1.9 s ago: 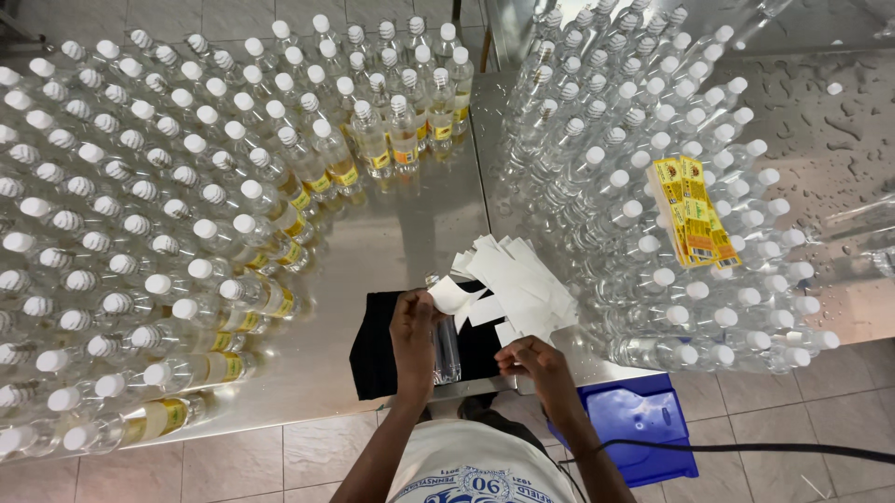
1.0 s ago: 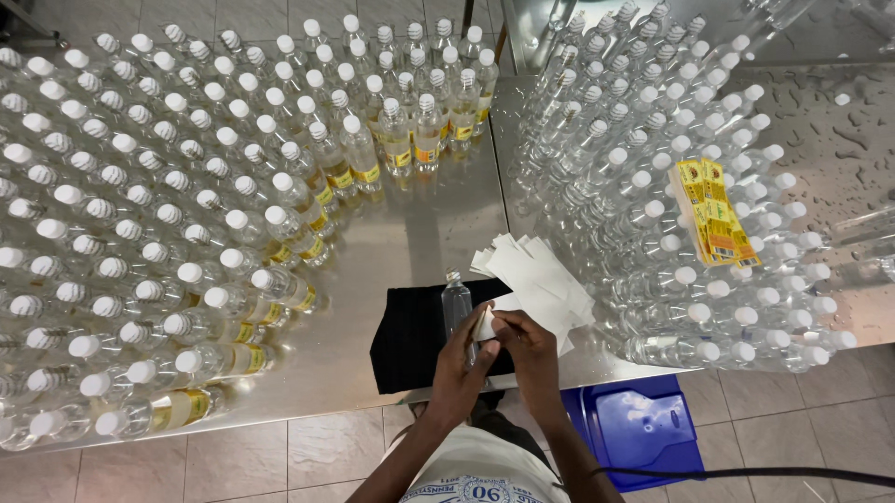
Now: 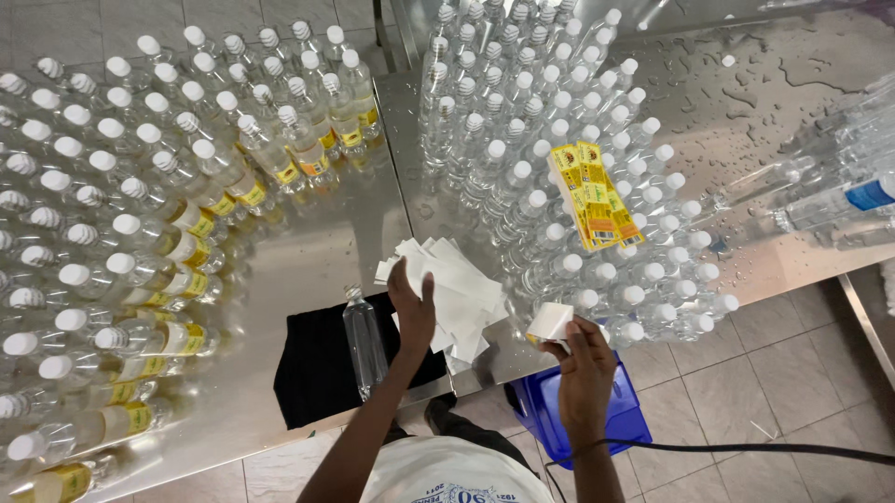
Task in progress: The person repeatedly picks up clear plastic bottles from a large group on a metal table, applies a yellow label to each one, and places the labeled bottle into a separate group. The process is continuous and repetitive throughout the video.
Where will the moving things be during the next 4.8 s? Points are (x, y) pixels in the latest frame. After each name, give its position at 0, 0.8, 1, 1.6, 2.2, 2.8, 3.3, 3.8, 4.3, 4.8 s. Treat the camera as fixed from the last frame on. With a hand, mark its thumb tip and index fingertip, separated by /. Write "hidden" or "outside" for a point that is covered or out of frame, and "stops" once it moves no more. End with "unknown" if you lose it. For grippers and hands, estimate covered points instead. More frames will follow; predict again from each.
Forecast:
clear plastic bottle with white cap: (365, 345) (365, 345) (365, 345) (365, 345) (365, 345) (358, 333) (271, 361) (235, 395) (150, 404) (151, 388)
yellow bottle label: (550, 323) (372, 331) (366, 359) (368, 370) (368, 370) (374, 362) (303, 372) (251, 407) (173, 403) (181, 385)
left hand: (430, 279)/(409, 263) (364, 342)/(369, 345) (356, 366)/(360, 368) (355, 375)/(361, 391) (356, 373)/(362, 386) (353, 377)/(339, 360) (315, 393)/(311, 363) (270, 407)/(247, 391) (194, 384)/(143, 395) (299, 343)/(283, 346)
right hand: (572, 328)/(568, 323) (405, 357)/(394, 358) (393, 357)/(397, 357) (393, 367)/(420, 347) (390, 366)/(410, 349) (358, 382)/(397, 348) (310, 413)/(323, 382) (280, 429)/(283, 357) (506, 295)/(506, 279) (605, 207)/(610, 203)

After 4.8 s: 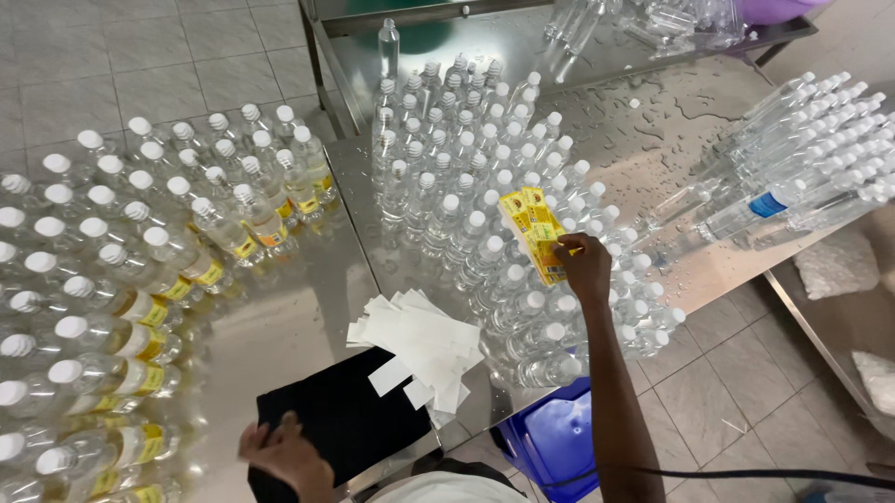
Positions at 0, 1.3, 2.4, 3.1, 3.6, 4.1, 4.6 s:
clear plastic bottle with white cap: hidden (333, 283) (340, 425) stops
yellow bottle label: (538, 233) (550, 313) (288, 466) (277, 498) outside outside (370, 486)
left hand: (274, 423)/(256, 430) (338, 279)/(304, 278) (261, 456)/(269, 457) (268, 487)/(274, 467) (285, 483)/(295, 456) (309, 457)/(316, 442) (371, 438)/(361, 415)
right hand: (555, 246)/(559, 241) (550, 334)/(540, 329) (321, 495)/(323, 458) (282, 501)/(279, 471) (307, 488)/(307, 452) (354, 449)/(352, 444) (390, 436)/(385, 442)

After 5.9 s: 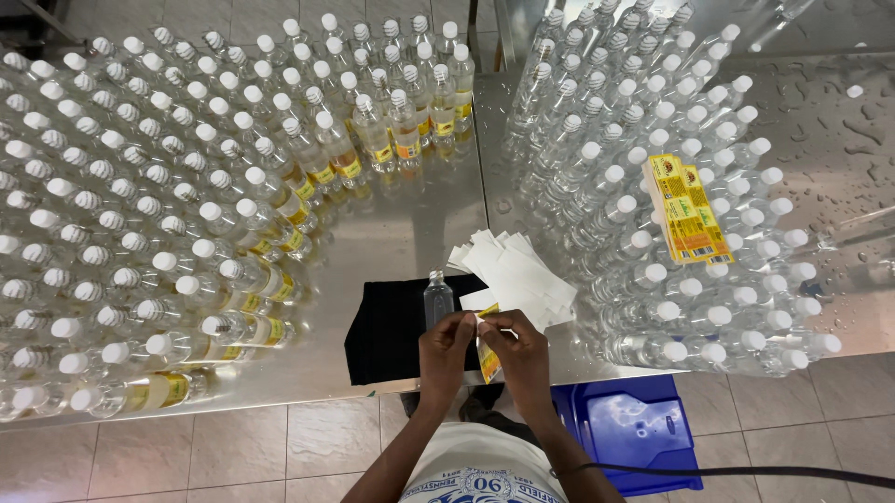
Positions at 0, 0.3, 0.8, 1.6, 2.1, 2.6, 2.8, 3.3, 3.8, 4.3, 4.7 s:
yellow bottle label: (487, 344) (456, 313) (426, 346) (392, 330) (391, 330) (416, 304) (415, 308) (437, 288) (428, 357) (447, 339) (460, 339)
white label backing strip: hidden hidden hidden hidden (427, 321) (520, 292) (509, 291) hidden hidden hidden hidden
left hand: (470, 318)/(480, 319) (422, 321)/(436, 325) (359, 343)/(357, 323) (374, 326)/(384, 323) (423, 324)/(428, 318) (385, 309)/(391, 305) (402, 308)/(405, 303) (430, 326)/(424, 307) (396, 355)/(392, 345) (359, 363)/(348, 328) (423, 352)/(437, 348)
right hand: (481, 326)/(481, 323) (489, 320)/(488, 322) (437, 318)/(434, 312) (401, 346)/(403, 312) (432, 316)/(422, 308) (564, 281)/(566, 273) (496, 308)/(524, 278) (455, 325)/(463, 289) (459, 333)/(449, 335) (484, 334)/(494, 325) (480, 337)/(488, 331)

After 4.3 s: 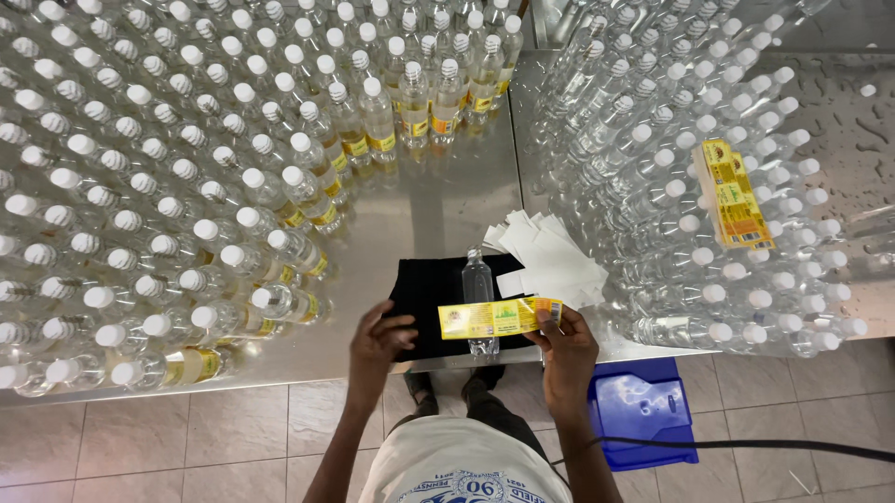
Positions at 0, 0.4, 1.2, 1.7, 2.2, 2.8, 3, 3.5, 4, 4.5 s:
clear plastic bottle with white cap: (480, 302) (480, 302) (480, 302) (480, 302) (480, 302) (484, 295) (472, 293) (406, 300) (388, 345) (287, 330)
yellow bottle label: (499, 317) (510, 317) (484, 326) (483, 327) (483, 327) (495, 324) (493, 321) (456, 305) (411, 360) (306, 330)
left hand: (412, 339)/(397, 304) (472, 329)/(482, 326) (476, 328)/(472, 342) (470, 328)/(468, 338) (472, 330)/(468, 340) (468, 332)/(442, 326) (464, 333)/(459, 316) (455, 324)/(441, 293) (419, 364)/(394, 336) (318, 324)/(268, 339)
right hand: (541, 313)/(546, 304) (535, 316)/(539, 310) (516, 320)/(523, 316) (514, 322)/(521, 319) (513, 321)/(520, 318) (489, 330)/(534, 309) (484, 338)/(531, 302) (455, 354)/(486, 320) (408, 376)/(405, 313) (481, 351)/(477, 316)

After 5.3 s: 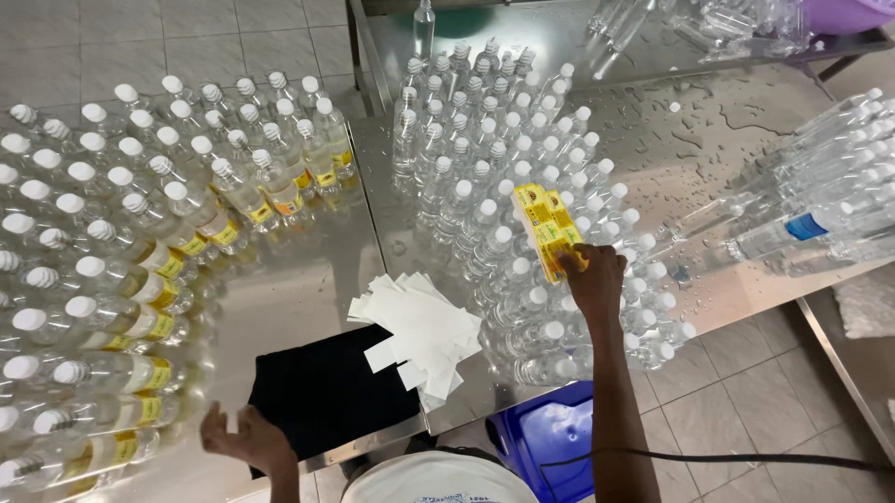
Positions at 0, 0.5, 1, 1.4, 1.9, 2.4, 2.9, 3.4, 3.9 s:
clear plastic bottle with white cap: (540, 370) (540, 370) (523, 376) (387, 359) (334, 381) stops
yellow bottle label: (550, 231) (548, 226) (574, 243) (474, 314) (367, 334) (290, 382) (273, 404) (287, 444) (309, 428)
left hand: (247, 414)/(216, 406) (465, 360)/(461, 341) (545, 394)/(527, 359) (404, 371)/(390, 360) (338, 367)/(306, 364) (249, 381)/(261, 380) (257, 408)/(268, 396) (256, 407)/(270, 395) (301, 388)/(310, 373)
right hand: (566, 256)/(577, 247) (572, 250)/(576, 245) (591, 280)/(598, 281) (508, 339)/(509, 333) (397, 357)/(399, 349) (321, 432)/(323, 417) (267, 423)/(264, 387) (280, 413)/(281, 391) (326, 388)/(330, 398)

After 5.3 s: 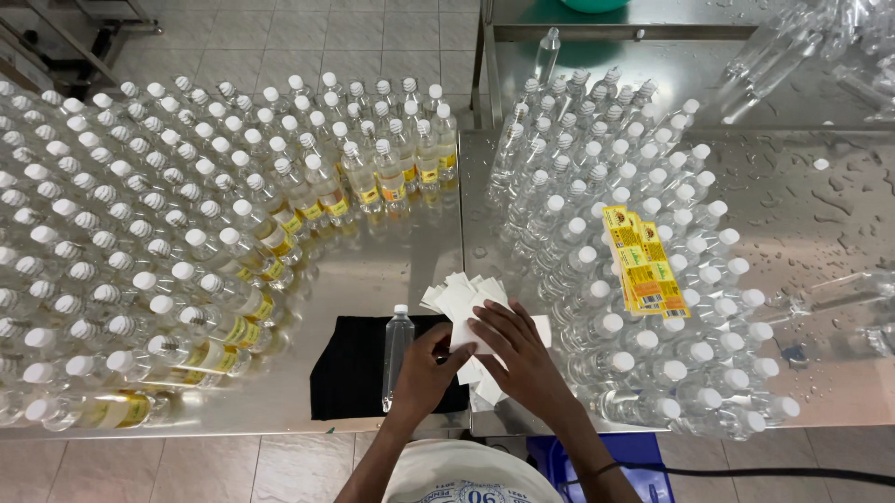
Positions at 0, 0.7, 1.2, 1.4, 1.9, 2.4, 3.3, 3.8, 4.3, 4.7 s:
yellow bottle label: (482, 333) (487, 350) (488, 358) (498, 380) (477, 362) (448, 371) (375, 350) (327, 398) (372, 428) (425, 412)
left hand: (474, 343)/(470, 343) (471, 343)/(470, 330) (464, 344)/(466, 329) (467, 346)/(471, 330) (452, 345)/(455, 341) (436, 342)/(442, 342) (337, 351)/(348, 352) (287, 412)/(296, 406) (324, 438)/(333, 432) (375, 393)/(381, 387)
right hand: (474, 349)/(468, 323) (479, 360)/(483, 329) (484, 361)/(484, 329) (493, 344)/(489, 327) (483, 337)/(480, 330) (443, 353)/(442, 339) unknown

